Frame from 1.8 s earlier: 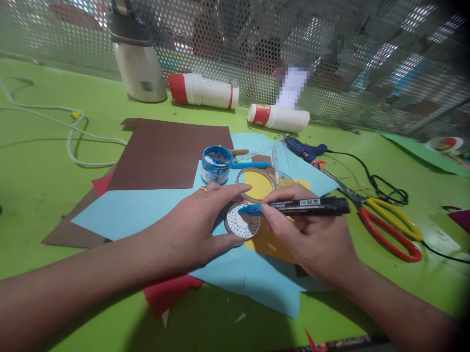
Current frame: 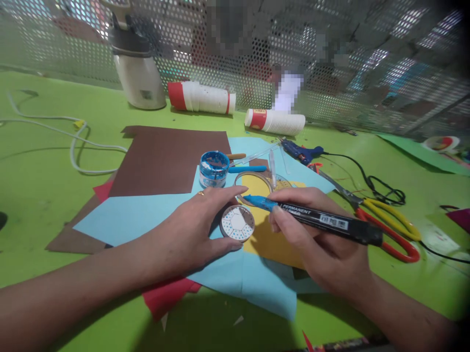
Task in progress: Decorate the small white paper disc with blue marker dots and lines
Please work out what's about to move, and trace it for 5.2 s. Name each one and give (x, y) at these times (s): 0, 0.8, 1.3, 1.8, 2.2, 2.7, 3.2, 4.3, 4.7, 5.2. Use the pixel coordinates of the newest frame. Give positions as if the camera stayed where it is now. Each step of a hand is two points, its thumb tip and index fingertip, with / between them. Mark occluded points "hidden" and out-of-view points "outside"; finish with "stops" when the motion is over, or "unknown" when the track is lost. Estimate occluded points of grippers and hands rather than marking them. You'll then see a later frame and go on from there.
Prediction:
black marker with blue tip: (313, 217) (324, 192) (253, 123) (228, 143) (230, 149) (272, 118) (310, 178) (278, 194) (298, 199) (288, 206)
left hand: (238, 239)/(245, 189) (234, 239)/(240, 184) (236, 242)/(247, 204) (235, 246)/(247, 213) (234, 245)/(248, 217) (238, 245)/(246, 208) (237, 247)/(244, 193) stops
right hand: (276, 216)/(269, 203) (318, 180)/(295, 189) (239, 122)/(244, 130) (214, 142)/(218, 157) (215, 151)/(215, 159) (258, 110)/(258, 138) (308, 162)/(304, 177) (281, 177)/(266, 194) (273, 195)/(278, 202) (262, 202)/(266, 208)

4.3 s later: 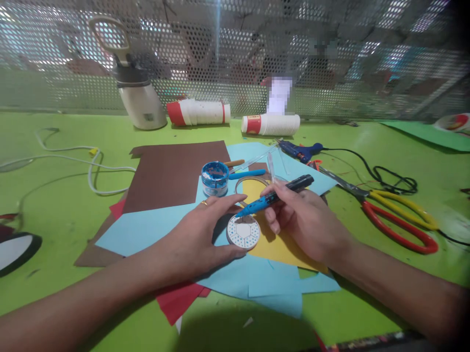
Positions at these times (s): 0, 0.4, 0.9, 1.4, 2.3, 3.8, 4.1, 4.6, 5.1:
black marker with blue tip: (275, 197) (293, 200) (285, 207) (281, 208) (279, 206) (284, 207) (283, 207) (284, 213) (284, 214)
right hand: (275, 180)/(264, 198) (269, 198)/(276, 204) (259, 206)/(265, 211) (256, 208)/(259, 212) (256, 207)/(258, 211) (258, 207)/(262, 212) (257, 207)/(261, 210) (256, 218)/(257, 218) (255, 218)/(257, 219)

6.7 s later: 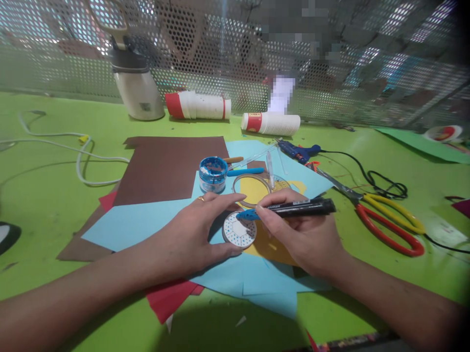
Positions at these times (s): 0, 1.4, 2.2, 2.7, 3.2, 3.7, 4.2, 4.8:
black marker with blue tip: (286, 210) (284, 213) (300, 205) (289, 208) (283, 209) (281, 209) (282, 216) (282, 216)
right hand: (257, 210)/(259, 213) (254, 213)/(259, 220) (269, 203)/(271, 209) (266, 213)/(260, 210) (259, 213)/(255, 212) (257, 214)/(254, 212) (256, 220)/(251, 219) (253, 219)/(254, 220)

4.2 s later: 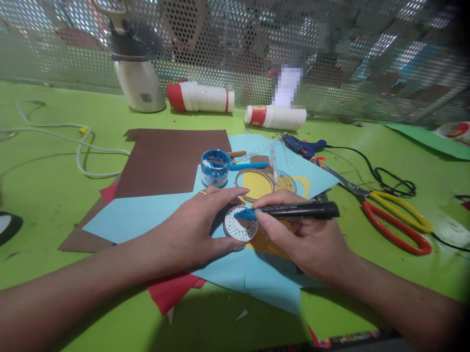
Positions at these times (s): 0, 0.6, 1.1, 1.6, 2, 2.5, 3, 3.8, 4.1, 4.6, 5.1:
black marker with blue tip: (287, 211) (286, 211) (308, 202) (294, 205) (286, 206) (284, 207) (300, 207) (290, 206) stops
right hand: (259, 215)/(254, 214) (256, 213)/(258, 215) (272, 203)/(270, 203) (263, 208)/(262, 207) (258, 210)/(256, 208) (255, 211)/(259, 214) (265, 207)/(271, 208) (261, 208)/(263, 207) stops

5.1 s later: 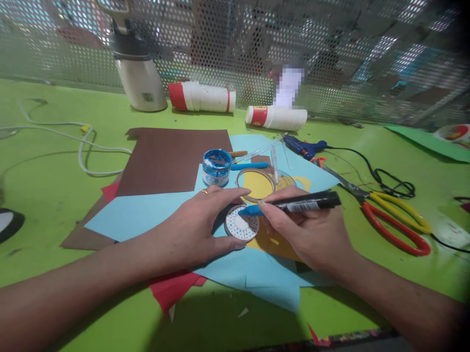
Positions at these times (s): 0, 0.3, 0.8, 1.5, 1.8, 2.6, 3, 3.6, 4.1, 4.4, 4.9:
black marker with blue tip: (289, 204) (288, 204) (311, 197) (331, 198) (325, 185) (228, 147) (234, 142) (306, 172) (296, 184) (300, 188) (290, 192)
left hand: (244, 239)/(248, 191) (242, 239)/(247, 192) (243, 240)/(250, 193) (242, 242)/(247, 188) (234, 239)/(246, 188) (241, 241)/(254, 206) (241, 241)/(251, 207) (238, 240)/(245, 191) (239, 235)/(243, 186) (244, 247)/(243, 183) (239, 237)/(244, 182)
right hand: (260, 207)/(264, 209) (260, 207)/(263, 207) (275, 194)/(278, 202) (290, 195)/(282, 190) (294, 182)/(285, 177) (218, 153)/(219, 156) (220, 146)/(223, 148) (314, 150)/(307, 172) (290, 172)/(277, 183) (289, 187)/(282, 187) (265, 196)/(266, 197)

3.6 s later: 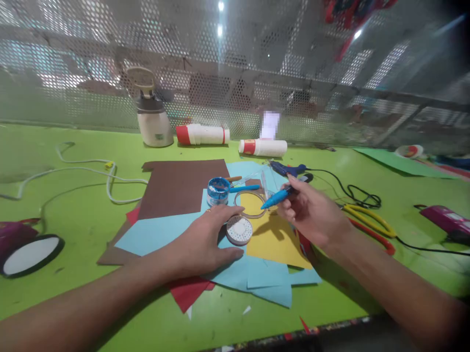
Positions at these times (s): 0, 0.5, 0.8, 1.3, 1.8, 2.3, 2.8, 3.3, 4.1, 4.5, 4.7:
black marker with blue tip: (285, 193) (279, 201) (282, 205) (275, 208) (273, 211) (273, 212) (274, 216) stops
right hand: (287, 177)/(287, 192) (273, 193)/(266, 202) (274, 205)/(269, 204) (257, 212)/(259, 213) (256, 214)/(256, 216) (255, 215)/(255, 216) (254, 221)/(256, 219) stops

